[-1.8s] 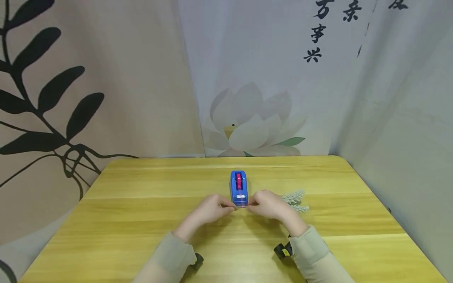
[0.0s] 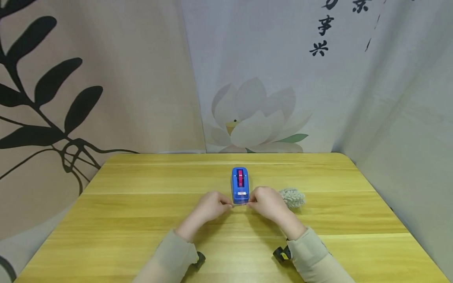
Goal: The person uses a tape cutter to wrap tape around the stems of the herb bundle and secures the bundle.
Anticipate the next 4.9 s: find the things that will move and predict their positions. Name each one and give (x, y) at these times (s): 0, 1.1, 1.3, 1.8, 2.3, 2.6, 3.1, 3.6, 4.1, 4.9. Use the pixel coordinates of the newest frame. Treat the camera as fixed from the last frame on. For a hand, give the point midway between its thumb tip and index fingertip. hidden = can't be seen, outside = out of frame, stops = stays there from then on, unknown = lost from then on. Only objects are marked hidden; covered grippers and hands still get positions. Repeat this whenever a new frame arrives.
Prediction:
left hand: (229, 207) (228, 204) (228, 203) (229, 204) (229, 204) (229, 204) (229, 204) (228, 202) (228, 202) (232, 177)

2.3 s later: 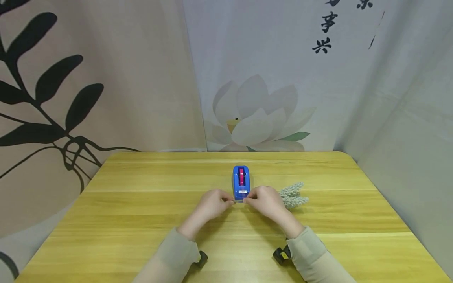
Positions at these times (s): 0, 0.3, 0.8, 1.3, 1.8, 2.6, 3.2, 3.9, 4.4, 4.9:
left hand: (230, 203) (230, 202) (230, 202) (229, 201) (229, 201) (233, 175) stops

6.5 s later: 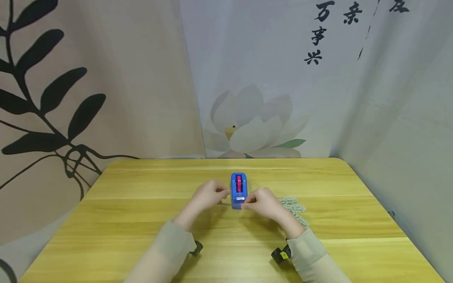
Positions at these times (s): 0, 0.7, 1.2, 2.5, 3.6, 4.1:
dried herb bundle: (289, 210) (292, 199) (292, 196) stops
right hand: (238, 207) (240, 203) (244, 198) (239, 200) (238, 195) (239, 196)

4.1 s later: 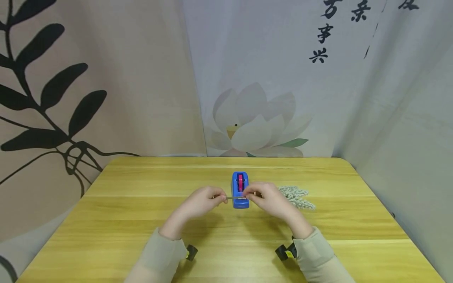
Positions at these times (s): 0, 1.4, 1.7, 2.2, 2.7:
dried herb bundle: (292, 197) (293, 195) (260, 206) (257, 217) (254, 220)
left hand: (222, 199) (226, 204) (225, 208) (219, 221) (214, 226)
right hand: (241, 196) (251, 200) (258, 207) (259, 219) (256, 222)

